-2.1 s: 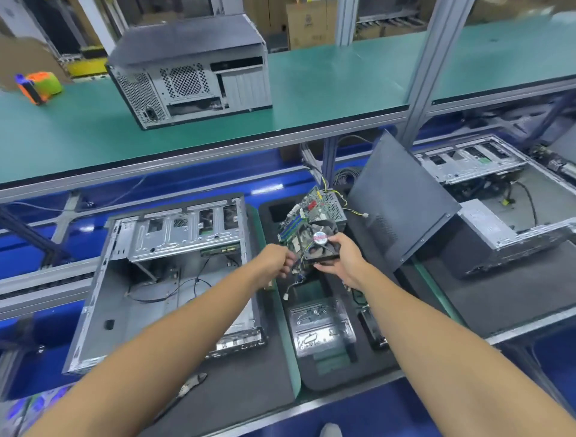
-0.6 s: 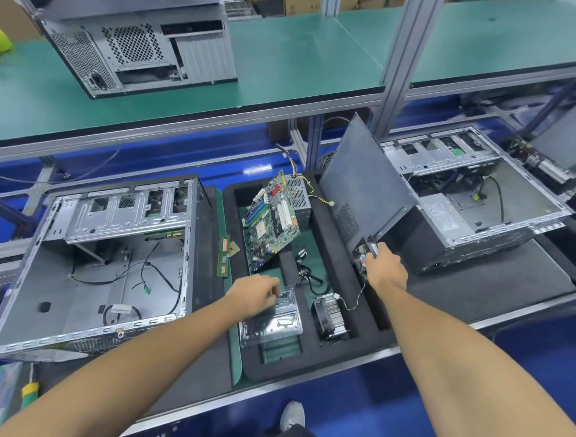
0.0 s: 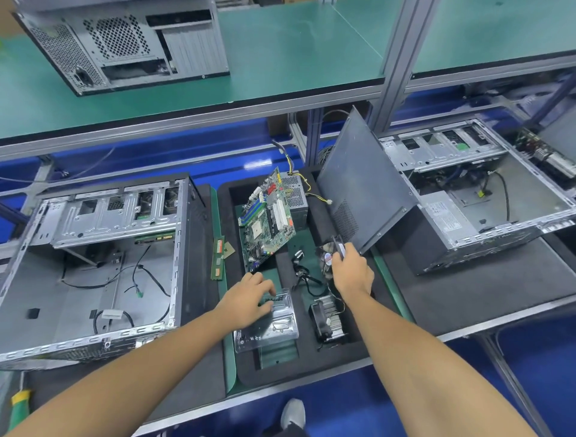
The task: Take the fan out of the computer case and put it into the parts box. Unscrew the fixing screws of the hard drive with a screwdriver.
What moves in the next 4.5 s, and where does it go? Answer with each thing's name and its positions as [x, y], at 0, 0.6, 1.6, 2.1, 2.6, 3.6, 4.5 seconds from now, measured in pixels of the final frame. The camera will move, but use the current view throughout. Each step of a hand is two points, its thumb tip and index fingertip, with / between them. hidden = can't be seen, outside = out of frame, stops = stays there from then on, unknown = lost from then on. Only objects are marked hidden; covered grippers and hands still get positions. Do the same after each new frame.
small black cooling fan: [332, 255] [322, 251] [308, 264] stops
green and yellow screwdriver: [20, 404] [20, 404] [20, 404] [16, 405] outside [112, 177] [143, 171]
left hand: [274, 300]/[274, 292] [285, 289]/[284, 277] [63, 317]/[65, 298] [32, 411]/[3, 413] outside [110, 191]/[122, 191] [160, 199]/[161, 176]
right hand: [339, 254]/[342, 259] [324, 253]/[331, 252] [243, 262]/[260, 243] [172, 292]/[194, 272] [170, 290]/[195, 265] [94, 180]/[115, 174] [129, 161]/[143, 160]

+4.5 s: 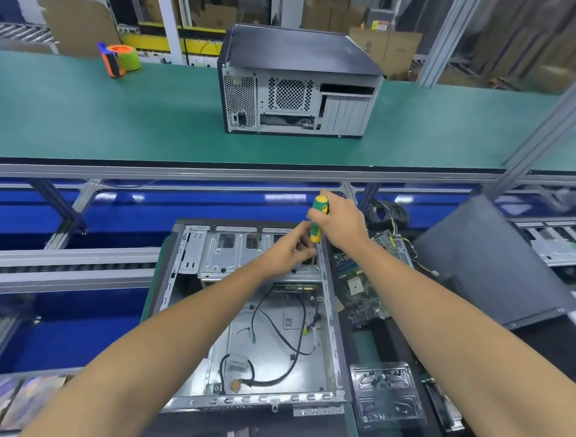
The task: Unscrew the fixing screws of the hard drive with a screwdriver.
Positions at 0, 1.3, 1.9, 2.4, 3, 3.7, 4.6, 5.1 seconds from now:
green and yellow screwdriver: [317, 223] [323, 236] [328, 241] [326, 241] stops
left hand: [316, 250]/[319, 228] [320, 261]/[321, 246] [319, 272]/[317, 268] [319, 271]/[316, 267] [321, 270]/[316, 266] [315, 274]/[316, 268] [317, 271]/[316, 266] [316, 268]/[311, 259]
right hand: [312, 213]/[323, 215] [318, 222]/[324, 226] [328, 229]/[328, 229] [328, 230]/[323, 232] [320, 236]/[316, 229] [325, 235]/[313, 229] [336, 233]/[323, 236] [329, 238]/[321, 239]

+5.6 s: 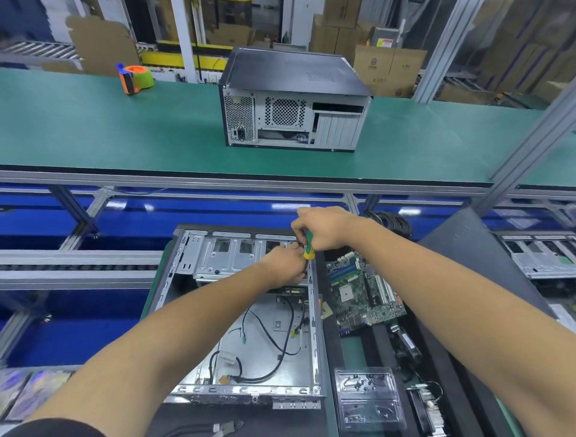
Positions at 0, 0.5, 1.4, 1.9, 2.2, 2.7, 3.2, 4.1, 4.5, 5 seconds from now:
left hand: [302, 269]/[294, 260] [302, 268]/[298, 257] [303, 274]/[299, 269] [310, 269]/[302, 267] [309, 269]/[310, 264] [304, 270]/[311, 257] [305, 270]/[311, 263] [316, 273]/[297, 263] [299, 275]/[299, 272] [299, 275]/[295, 275]
right hand: [315, 243]/[306, 243] [317, 239]/[307, 242] [314, 244]/[307, 244] [297, 237]/[299, 231] [306, 235]/[301, 232] [304, 238]/[300, 233] [304, 242]/[298, 237] [306, 239]/[307, 240] [311, 239]/[307, 243] [315, 236]/[311, 242]

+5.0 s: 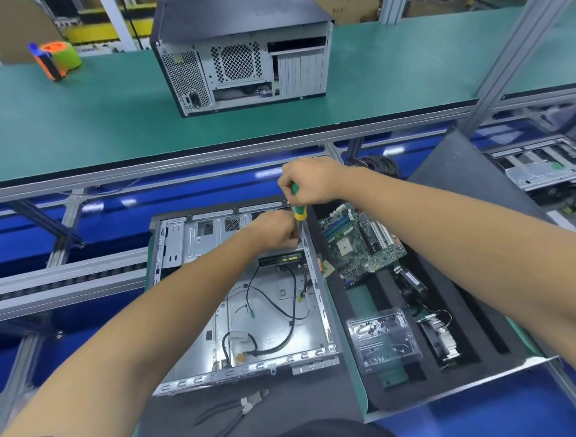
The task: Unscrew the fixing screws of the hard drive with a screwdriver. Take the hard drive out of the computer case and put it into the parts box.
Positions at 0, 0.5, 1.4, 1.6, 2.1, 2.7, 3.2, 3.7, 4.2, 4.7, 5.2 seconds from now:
green and yellow screwdriver: [299, 206] [301, 206] [331, 225] [342, 259] [396, 304] [408, 303] [319, 245] [316, 245] [313, 246] [251, 347] [267, 379]
hard drive with green circuit board: [281, 259] [281, 259] [281, 259] [281, 259] [281, 259] [281, 259] [281, 259] [282, 262] [270, 292] [218, 323] [215, 330]
left hand: [292, 241]/[287, 242] [287, 238]/[286, 233] [293, 225]/[297, 224] [315, 238]/[322, 237] [362, 273]/[361, 269] [364, 316]/[368, 313] [258, 260]/[243, 286] [275, 259]/[264, 263] [261, 301]/[262, 302] [200, 321]/[191, 317] [202, 322]/[192, 319]
right hand: [299, 197]/[296, 203] [303, 195]/[301, 203] [345, 228]/[346, 223] [345, 271]/[345, 264] [396, 294]/[388, 295] [407, 294]/[404, 296] [330, 249]/[329, 252] [314, 257]/[319, 249] [315, 254]/[318, 248] [253, 354]/[243, 349] [263, 411]/[239, 405]

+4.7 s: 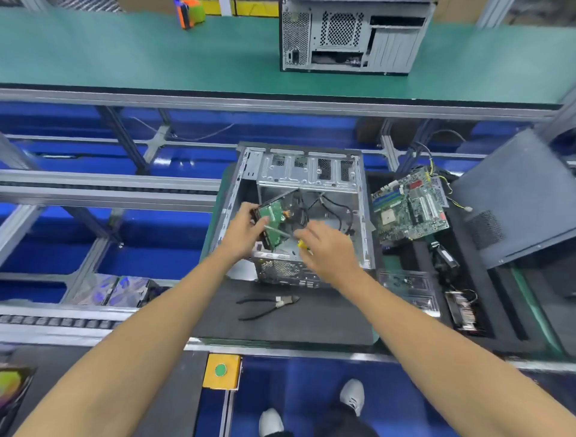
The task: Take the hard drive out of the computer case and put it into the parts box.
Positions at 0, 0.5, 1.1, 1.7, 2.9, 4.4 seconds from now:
green and yellow screwdriver: [301, 243] [300, 288] [295, 290] stops
hard drive with green circuit board: [281, 219] [276, 225] [278, 223] [407, 219] [527, 246] [537, 257]
left hand: [266, 216]/[259, 213] [267, 218]/[259, 216] [268, 218]/[261, 213] [399, 207]/[383, 212] [495, 239]/[487, 216] [501, 271]/[475, 237]
right hand: [307, 241]/[300, 234] [293, 307]/[276, 293] [301, 330]/[287, 306] [399, 244]/[407, 207] [530, 248]/[535, 241] [544, 264]/[567, 261]

